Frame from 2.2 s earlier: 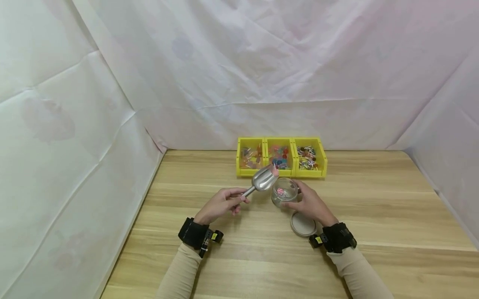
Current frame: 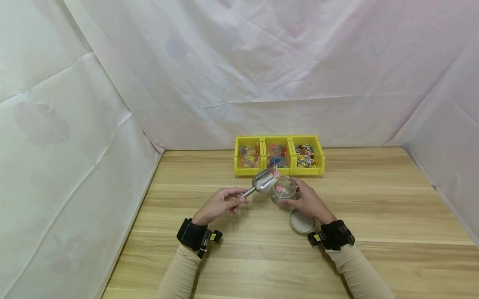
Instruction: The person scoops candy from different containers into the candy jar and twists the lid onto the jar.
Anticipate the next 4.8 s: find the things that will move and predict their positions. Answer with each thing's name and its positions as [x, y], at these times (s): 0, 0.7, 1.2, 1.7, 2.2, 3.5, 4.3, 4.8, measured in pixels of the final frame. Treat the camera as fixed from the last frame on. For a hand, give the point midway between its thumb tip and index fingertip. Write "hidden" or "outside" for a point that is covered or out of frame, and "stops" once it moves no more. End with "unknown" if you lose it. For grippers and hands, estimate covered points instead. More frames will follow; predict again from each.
metal scoop: [262, 182] [263, 183] [263, 182] [261, 180] [256, 174] [248, 164] stops
left hand: [246, 197] [247, 198] [246, 197] [245, 194] [241, 190] [238, 181] [243, 175] [246, 173]

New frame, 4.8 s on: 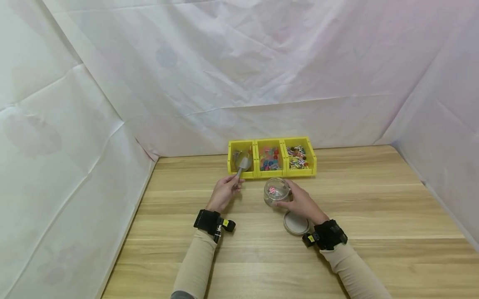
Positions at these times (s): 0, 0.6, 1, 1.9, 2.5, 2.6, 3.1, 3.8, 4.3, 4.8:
clear candy jar: [277, 193] [277, 192] [277, 192] [277, 193] [276, 194] [276, 194] [275, 194] [273, 196] [271, 197] [267, 199]
left hand: [239, 177] [240, 177] [240, 179] [245, 188] [251, 193] [252, 194] [256, 196] [262, 198] stops

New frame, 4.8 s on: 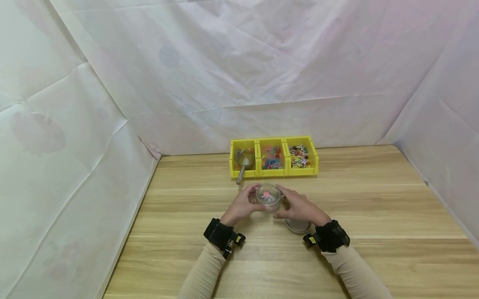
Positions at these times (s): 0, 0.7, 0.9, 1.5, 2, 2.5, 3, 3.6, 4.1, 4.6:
round beige jar lid: [298, 222] [298, 222] [298, 222] [298, 222] [297, 220] [294, 210] [295, 194] [292, 185] [292, 184] [286, 183]
right hand: [273, 201] [276, 204] [280, 206] [288, 217] [288, 219] [288, 208] [293, 188] [294, 182] [295, 179] [290, 180]

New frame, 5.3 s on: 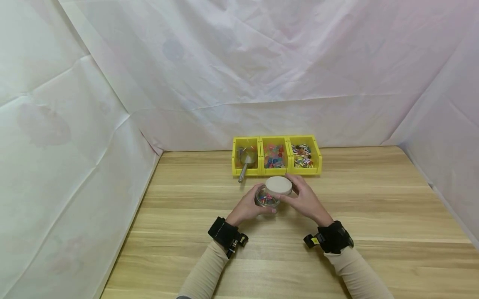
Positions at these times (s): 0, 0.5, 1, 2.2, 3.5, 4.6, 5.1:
round beige jar lid: [278, 186] [274, 189] [270, 190] [270, 194] stops
right hand: [281, 185] [276, 190] [272, 191] [271, 195] stops

